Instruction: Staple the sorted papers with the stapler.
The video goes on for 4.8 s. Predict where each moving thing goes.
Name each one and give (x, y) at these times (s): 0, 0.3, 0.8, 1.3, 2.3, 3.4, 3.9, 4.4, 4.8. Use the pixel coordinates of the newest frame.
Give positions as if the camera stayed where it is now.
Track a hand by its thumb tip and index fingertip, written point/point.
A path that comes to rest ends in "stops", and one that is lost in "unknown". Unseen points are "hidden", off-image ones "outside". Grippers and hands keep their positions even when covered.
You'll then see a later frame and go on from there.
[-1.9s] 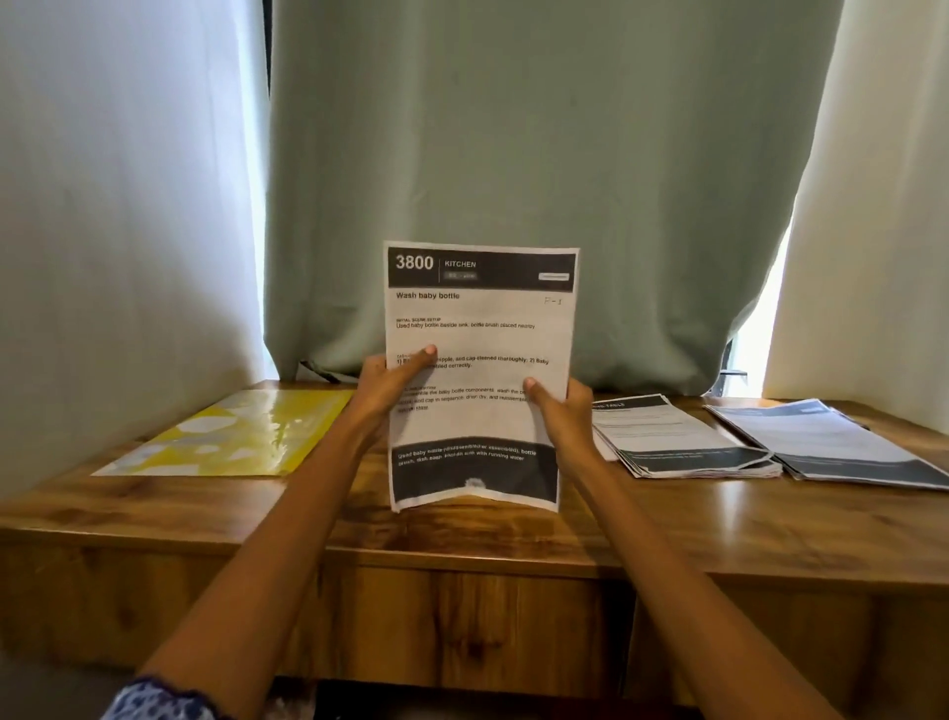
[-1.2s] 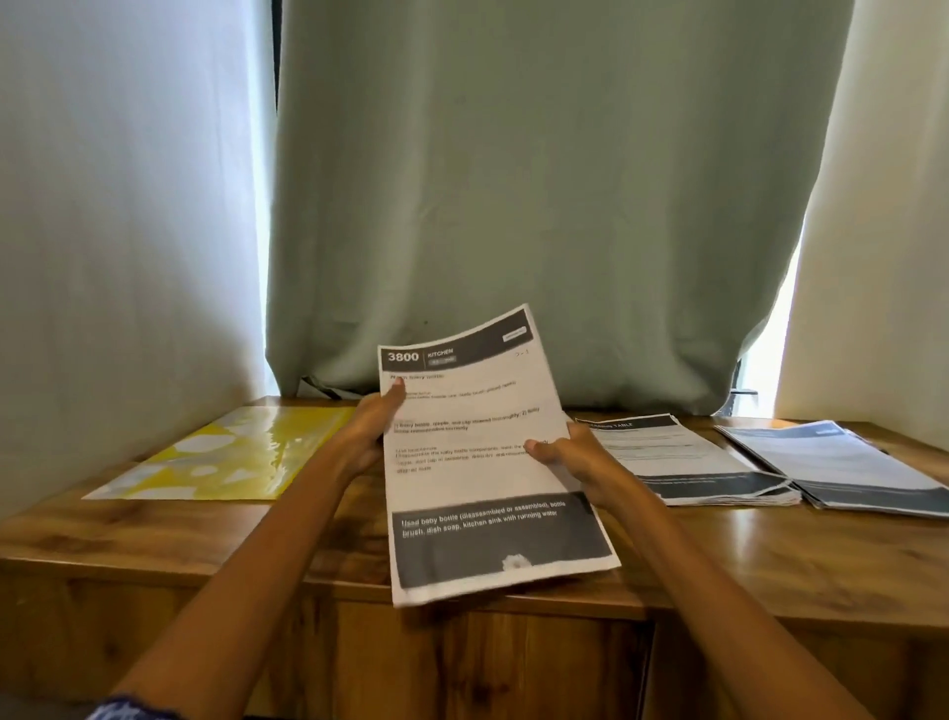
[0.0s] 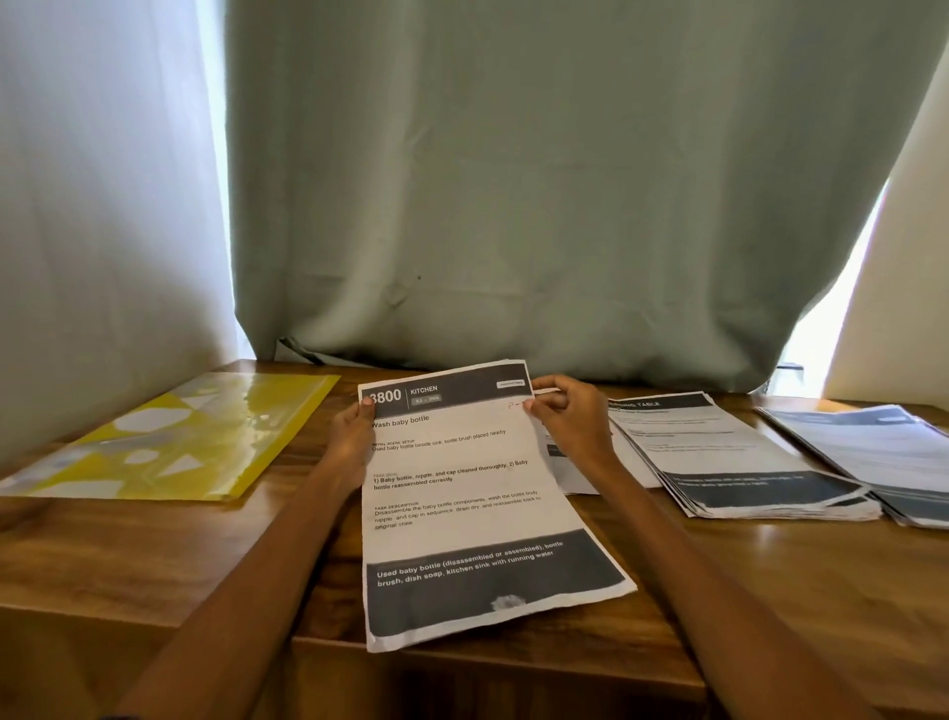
right hand: (527, 400)/(535, 389) (523, 401)/(529, 402) (503, 414)/(513, 409) (551, 380)/(547, 386) (517, 399)/(531, 394) (502, 404)/(513, 398) (507, 398)/(511, 387) (482, 430)/(490, 425) (498, 408)/(526, 373)

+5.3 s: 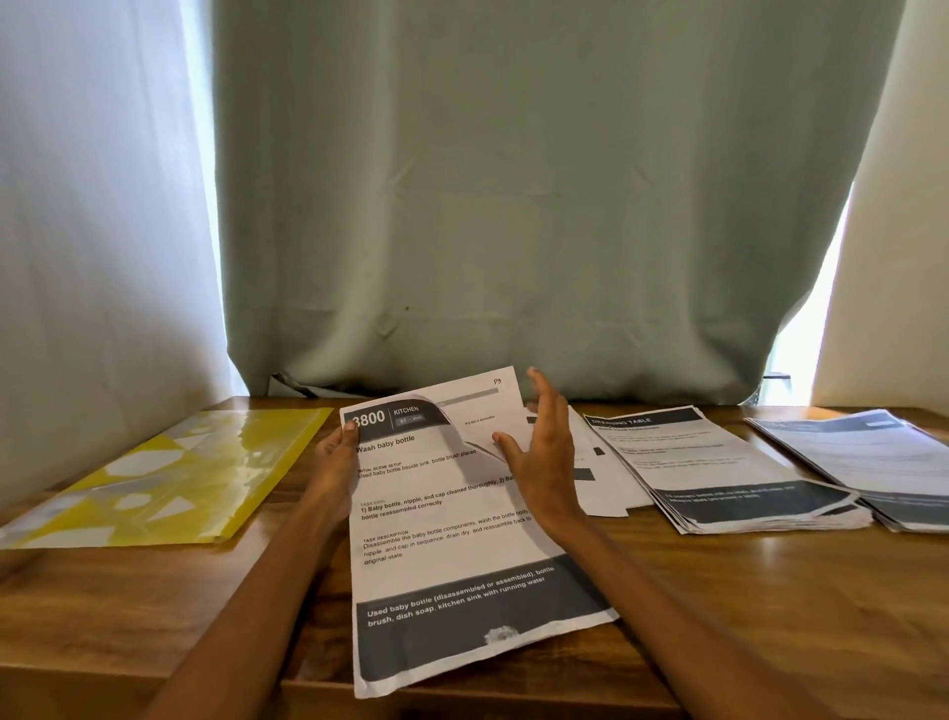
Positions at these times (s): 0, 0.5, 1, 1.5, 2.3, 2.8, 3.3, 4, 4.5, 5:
right hand: (491, 426)/(529, 372) (500, 417)/(536, 368) (494, 427)/(499, 421) (476, 439)/(483, 433) (467, 439)/(462, 422) (479, 423)/(478, 431) (508, 425)/(534, 402) (496, 430)/(501, 426) (495, 410)/(483, 440) (503, 421)/(521, 411)

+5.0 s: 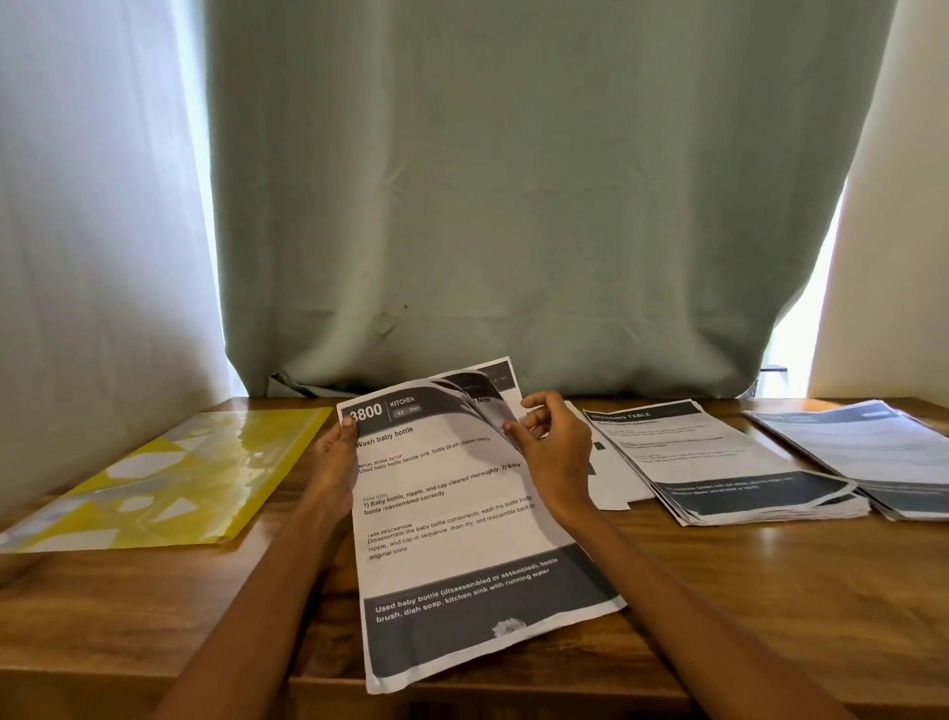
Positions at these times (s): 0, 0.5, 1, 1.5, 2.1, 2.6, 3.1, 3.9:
paper stack headed 3800 Kitchen: (458, 509) (457, 509) (456, 509) (457, 507) (459, 466) (474, 407) (472, 405) (476, 433)
left hand: (350, 416)/(369, 421) (346, 417)/(365, 423) (348, 416)/(366, 422) (346, 419)/(361, 422) (384, 393)/(400, 404) (417, 345)/(428, 357) (416, 420)/(419, 433) (373, 455)/(348, 446)
right hand: (504, 417)/(522, 407) (489, 424)/(498, 424) (496, 420)/(527, 394) (513, 401)/(508, 416) (504, 423)/(512, 407) (534, 388)/(546, 376) (516, 443)/(540, 429) (564, 452)/(579, 428)

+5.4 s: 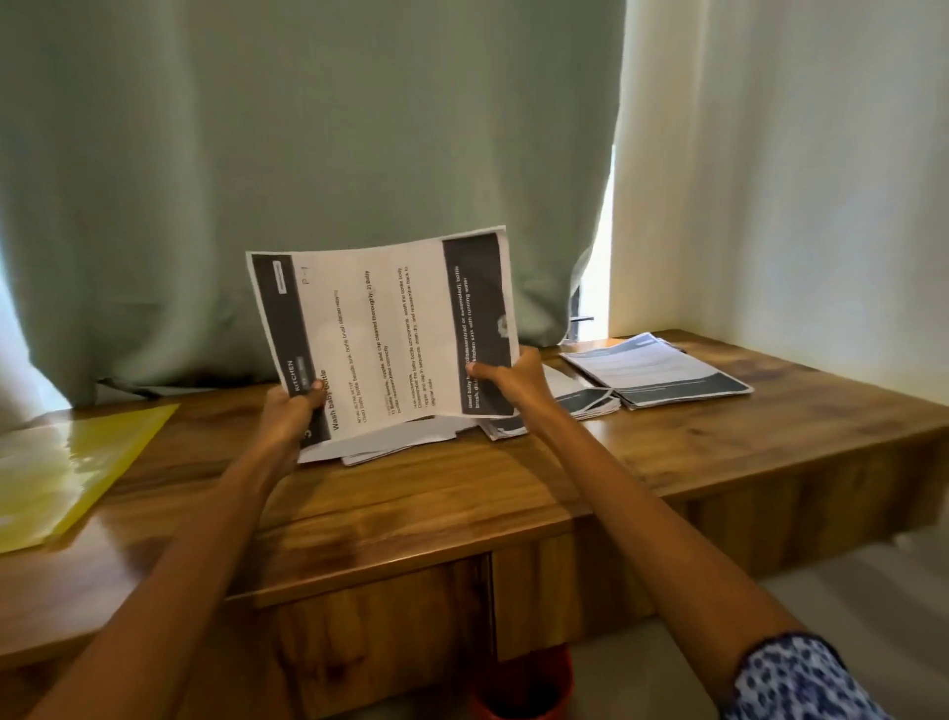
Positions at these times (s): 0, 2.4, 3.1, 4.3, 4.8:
paper stack headed 3800 Kitchen: (389, 336) (579, 307) (317, 310) (262, 320) (258, 332)
blue and silver stapler: hidden (714, 332) (413, 331) (304, 409) (303, 414)
left hand: (321, 385)/(323, 380) (547, 351)/(546, 355) (300, 372)/(299, 374) (274, 376)/(277, 376) (275, 382)/(280, 381)
right hand: (471, 362)/(491, 349) (725, 349)/(731, 350) (412, 362)/(402, 348) (322, 411)/(306, 422) (322, 420)/(307, 426)

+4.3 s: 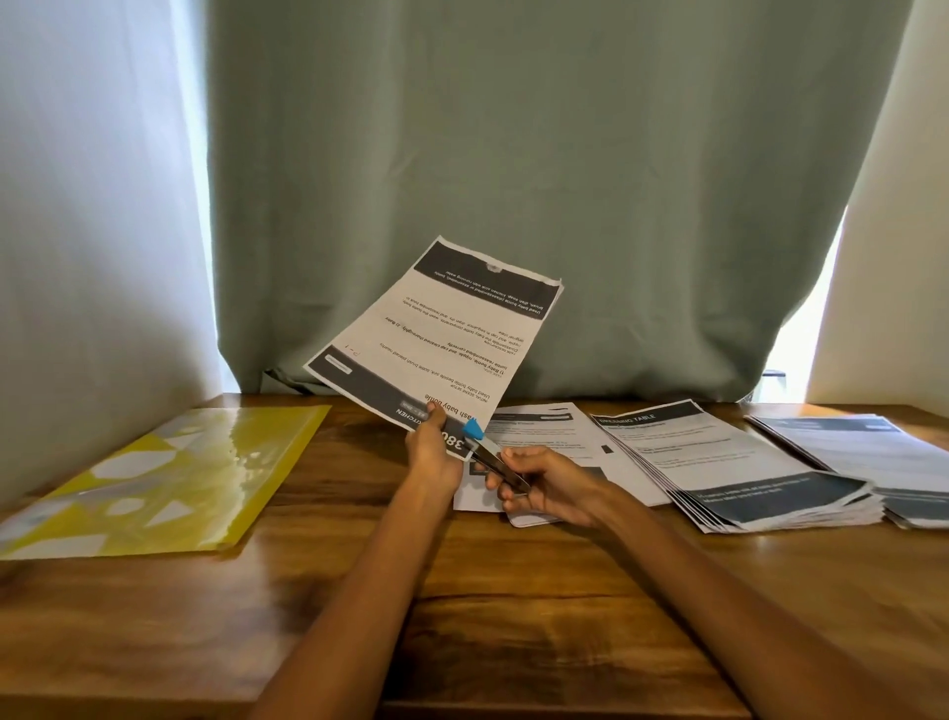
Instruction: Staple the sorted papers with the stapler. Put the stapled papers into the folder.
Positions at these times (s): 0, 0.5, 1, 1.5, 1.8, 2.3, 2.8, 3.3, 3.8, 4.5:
paper stack headed 3800 Kitchen: (442, 340) (437, 353) (418, 439) (420, 438) (415, 436) (418, 437) (391, 356) (407, 352) (369, 417) (365, 451)
blue and silver stapler: (494, 457) (489, 463) (488, 471) (490, 476) (493, 479) (586, 552) stops
left hand: (446, 403)/(447, 403) (447, 411)/(449, 410) (472, 438)/(461, 454) (473, 450)/(457, 457) (438, 443)/(431, 452) (426, 438)/(414, 438) (368, 238)/(395, 273) (297, 303)/(298, 282) (293, 485)/(265, 458) (300, 485)/(297, 469)
right hand: (497, 455)/(479, 466) (495, 464)/(480, 471) (498, 476)/(477, 479) (498, 480)/(478, 487) (503, 479)/(489, 490) (580, 539)/(577, 522) (460, 365)/(467, 375) (494, 360)/(547, 327) (430, 480)/(457, 435) (406, 452)/(419, 440)

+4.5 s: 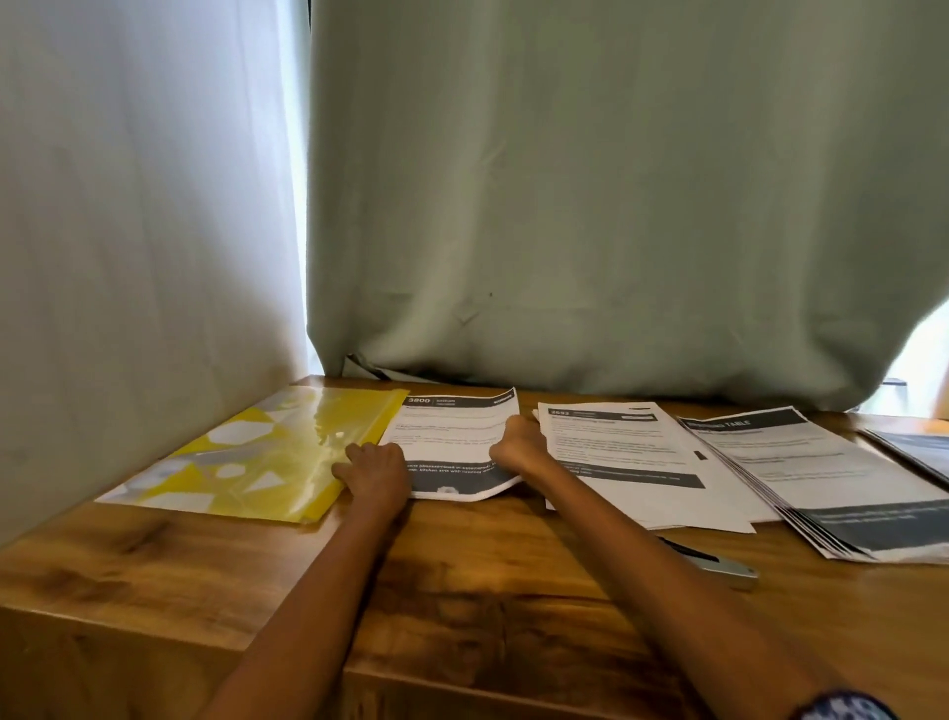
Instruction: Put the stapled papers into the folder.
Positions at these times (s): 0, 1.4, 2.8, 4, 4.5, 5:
blue and silver stapler: (703, 561) (802, 575) outside stops
paper stack headed 2652 Screen Cleaning: (626, 460) (638, 461) (614, 447) (634, 372) (635, 378) (609, 457)
left hand: (390, 468)/(386, 453) (607, 486)/(586, 468) (580, 436)/(578, 445) (598, 406)/(579, 358) (590, 366)/(573, 338) (563, 416)/(562, 409)
right hand: (491, 444)/(502, 432) (794, 579)/(756, 544) (663, 443)/(660, 425) (711, 398)/(716, 387) (723, 367)/(732, 357) (687, 431)/(680, 425)

